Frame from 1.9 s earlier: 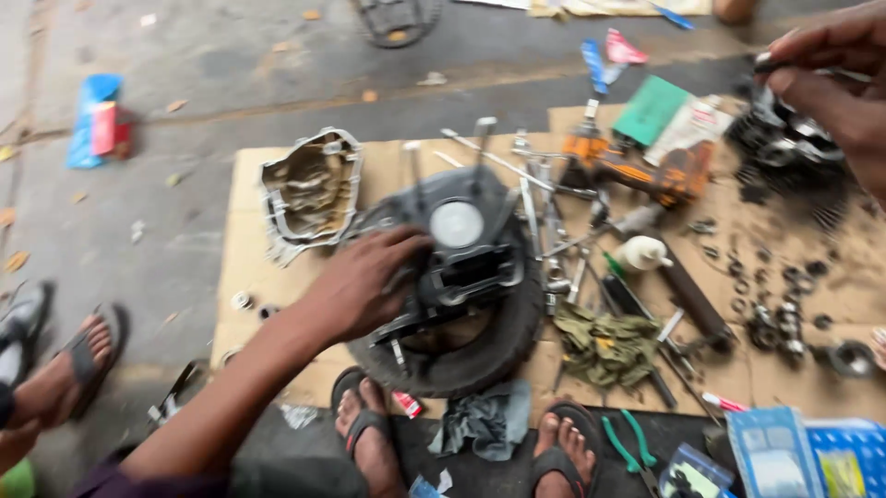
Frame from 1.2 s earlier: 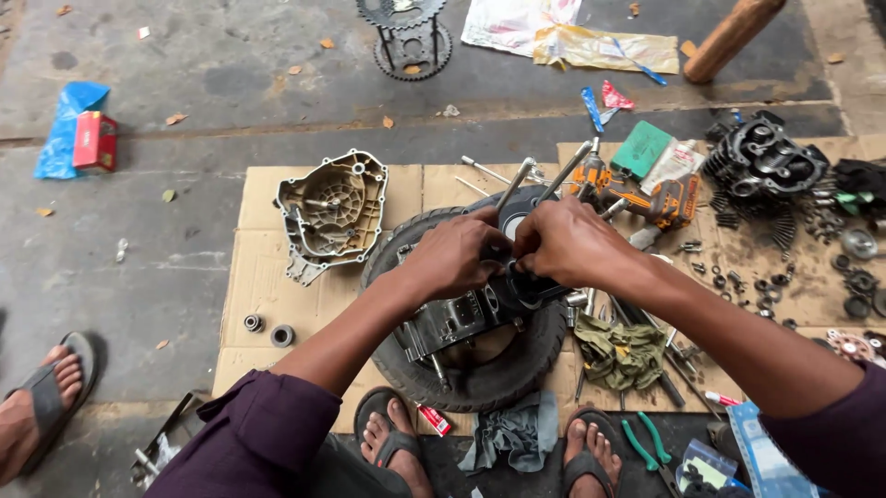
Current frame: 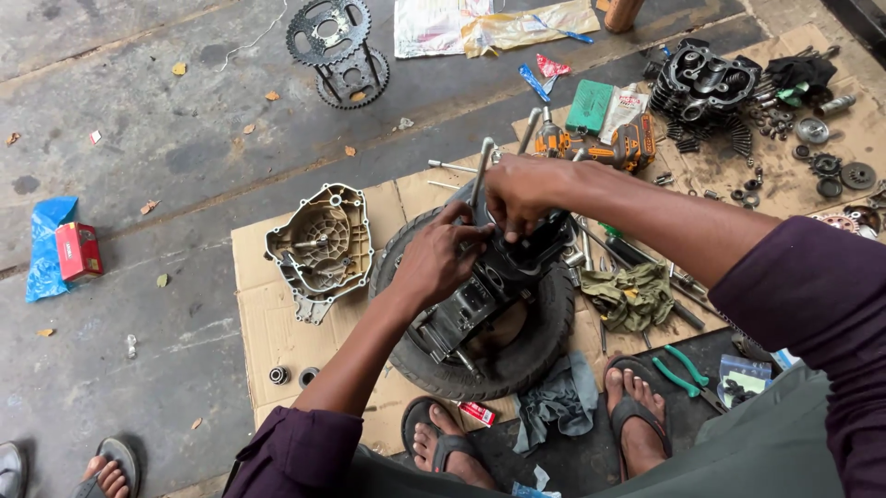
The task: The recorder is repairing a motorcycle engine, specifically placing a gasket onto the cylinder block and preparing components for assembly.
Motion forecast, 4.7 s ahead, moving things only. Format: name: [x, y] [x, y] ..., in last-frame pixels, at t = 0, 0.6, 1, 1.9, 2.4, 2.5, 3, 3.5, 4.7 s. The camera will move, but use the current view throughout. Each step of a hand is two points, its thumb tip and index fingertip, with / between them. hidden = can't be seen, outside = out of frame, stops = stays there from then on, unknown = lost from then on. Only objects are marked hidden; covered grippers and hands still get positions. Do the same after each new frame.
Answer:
T-handle socket wrench: [678, 308] [678, 308] [678, 308] [678, 308] [678, 308] [678, 308] [654, 292] [632, 277] [592, 256]
olive green rag: [627, 296] [627, 296] [627, 296] [627, 296] [627, 296] [627, 296] [628, 303] [651, 329] [651, 329]
left hand: [479, 248]/[494, 232] [483, 245]/[483, 214] [480, 240]/[453, 202] [469, 234]/[435, 209] [500, 234]/[427, 212] [500, 236]/[425, 211] [511, 237]/[503, 235] [516, 244]/[506, 234] [501, 247]/[500, 233]
right hand: [510, 238]/[509, 228] [502, 245]/[529, 237] [495, 238]/[508, 234] [506, 255]/[521, 239] [493, 234]/[514, 218] [535, 231]/[590, 247] [609, 323]/[607, 322] [641, 290]/[643, 295] [666, 356]/[646, 299]

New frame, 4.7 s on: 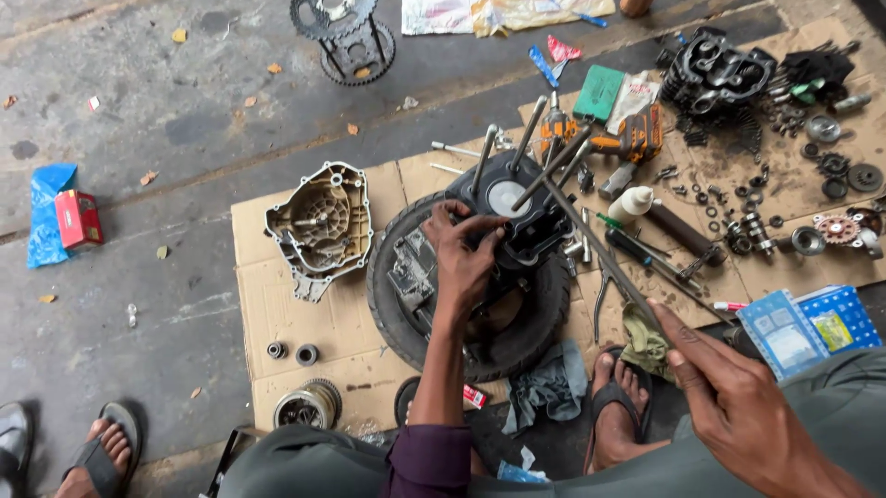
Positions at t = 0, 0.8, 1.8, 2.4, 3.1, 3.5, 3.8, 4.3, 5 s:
T-handle socket wrench: [598, 252] [587, 271] [583, 262] [585, 247] [580, 271] [592, 250] [591, 241] [595, 240] [593, 247]
left hand: [503, 237]/[503, 223] [477, 243]/[500, 223] [495, 231]/[483, 214] [494, 232]/[487, 220] [490, 238]/[502, 223] [500, 234]/[499, 224] [500, 233]/[488, 218] [499, 235]/[493, 219] [516, 235]/[506, 221]
right hand: [669, 360]/[653, 300] [666, 369]/[647, 306] [660, 368]/[637, 304] [659, 361]/[638, 292] [659, 374]/[639, 312] [665, 367]/[644, 304] [661, 362]/[637, 296] [665, 356]/[644, 304] [676, 342]/[663, 290]

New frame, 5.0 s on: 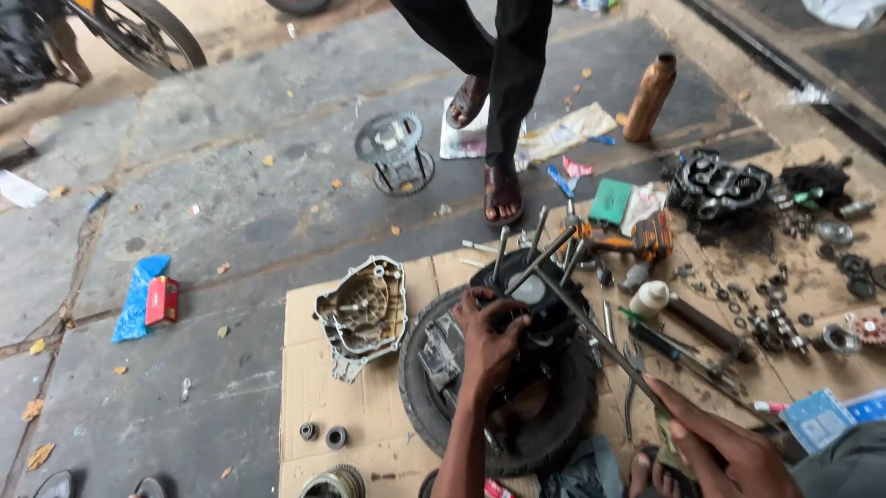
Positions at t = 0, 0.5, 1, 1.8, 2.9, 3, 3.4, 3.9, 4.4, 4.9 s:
T-handle socket wrench: [595, 336] [591, 351] [598, 336] [591, 347] [581, 349] [583, 338] [587, 362] [600, 326] outside [771, 288]
left hand: [528, 324]/[519, 311] [526, 334]/[519, 319] [511, 332]/[503, 311] [514, 332]/[500, 309] [511, 332]/[496, 308] [511, 332]/[494, 309] [510, 331]/[494, 307] [516, 326]/[505, 311] [524, 330]/[512, 327] [472, 346]/[471, 328]
right hand: [677, 427]/[661, 377] [670, 456]/[652, 401] [672, 449]/[655, 388] [665, 460]/[644, 395] [656, 453]/[633, 388] [666, 456]/[642, 393] [678, 482]/[638, 409] [676, 423]/[652, 365] outside [750, 328]/[756, 317]

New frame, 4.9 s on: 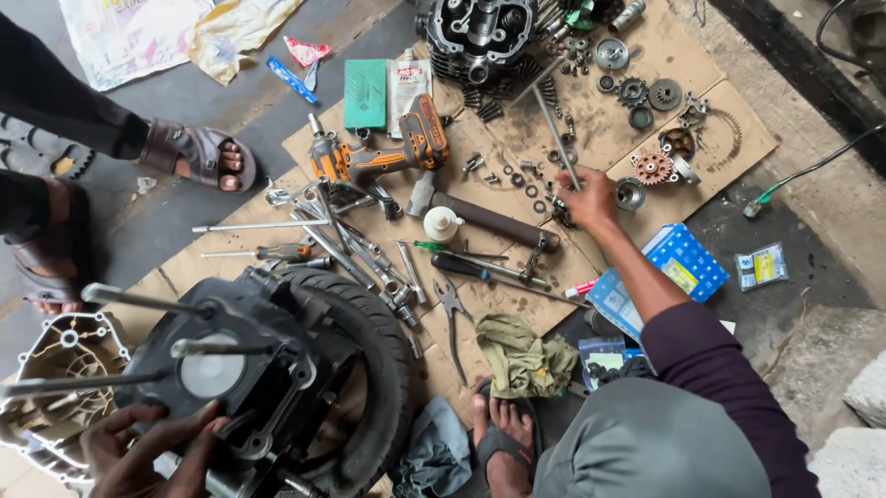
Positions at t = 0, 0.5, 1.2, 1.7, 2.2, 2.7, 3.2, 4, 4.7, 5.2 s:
T-handle socket wrench: [561, 145] [550, 141] [475, 330] [473, 327] [471, 349] stops
small metal dowel pin: hidden hidden hidden hidden hidden hidden [395, 134] [69, 367] [209, 311] [200, 340]
left hand: [219, 428]/[201, 413] [218, 423]/[197, 409] [231, 424]/[211, 408] [231, 420]/[214, 408] [223, 421]/[207, 409] [216, 434]/[193, 416] [174, 466]/[164, 426] [190, 362]/[183, 346] [197, 361]/[190, 343] [197, 358]/[188, 335]
right hand: [556, 192]/[559, 177] [552, 175]/[554, 168] [500, 343]/[492, 341] [493, 342]/[497, 324] [550, 187]/[546, 178] [526, 163]/[523, 151] [396, 139]/[397, 122] [68, 336]/[55, 363] [214, 309]/[207, 295] [216, 336]/[194, 328]

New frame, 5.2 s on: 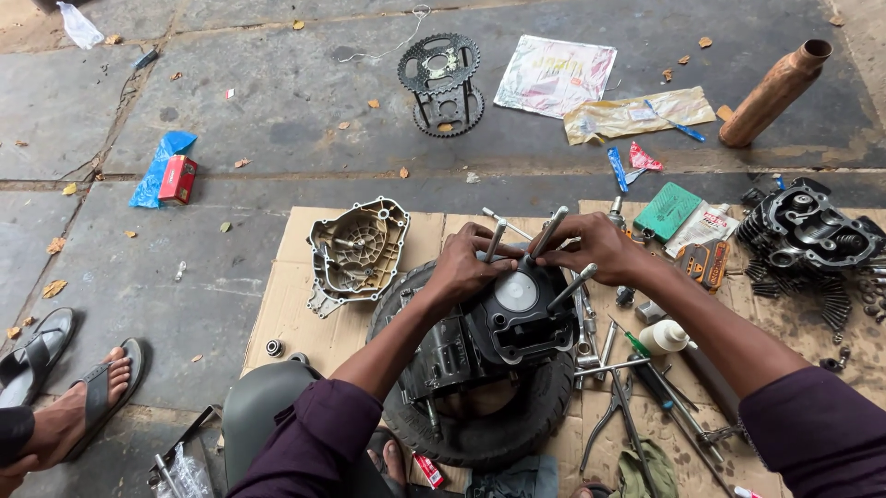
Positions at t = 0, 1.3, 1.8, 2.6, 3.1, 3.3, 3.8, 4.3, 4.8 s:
T-handle socket wrench: [631, 432] [631, 432] [641, 448] [655, 269] [634, 278] [632, 281] [684, 224] [562, 244] [552, 243]
left hand: [516, 267]/[516, 250] [525, 267]/[511, 230] [524, 265]/[521, 255] [516, 262]/[516, 254] [517, 260]/[502, 235] [519, 261]/[494, 230] [490, 254]/[497, 228] [496, 265]/[489, 209] [495, 265]/[490, 219]
right hand: [542, 264]/[532, 249] [637, 442]/[660, 459] [643, 463]/[646, 448] [697, 321]/[682, 285] [680, 332]/[657, 281] [681, 337]/[659, 290] [736, 291]/[726, 247] [643, 318]/[614, 256] [646, 302]/[608, 244]

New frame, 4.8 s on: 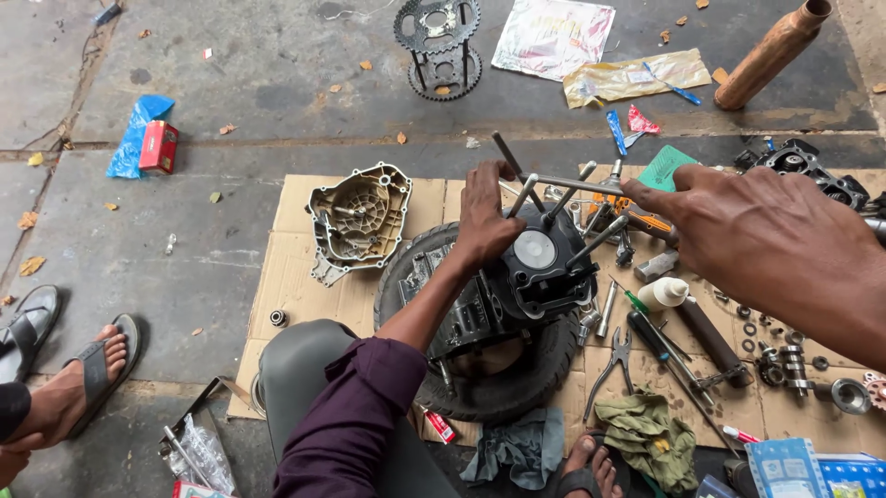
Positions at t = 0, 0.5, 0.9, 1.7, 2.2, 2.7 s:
T-handle socket wrench: [592, 188] [601, 162] [614, 192] [635, 238] [636, 239] [644, 233]
left hand: [515, 222]/[509, 175] [527, 228]/[526, 192] [541, 226]/[533, 216] [535, 226]/[529, 213] [534, 230]/[529, 213] [532, 232]/[527, 217]
right hand: [685, 244]/[642, 190] [714, 213]/[655, 174] unknown

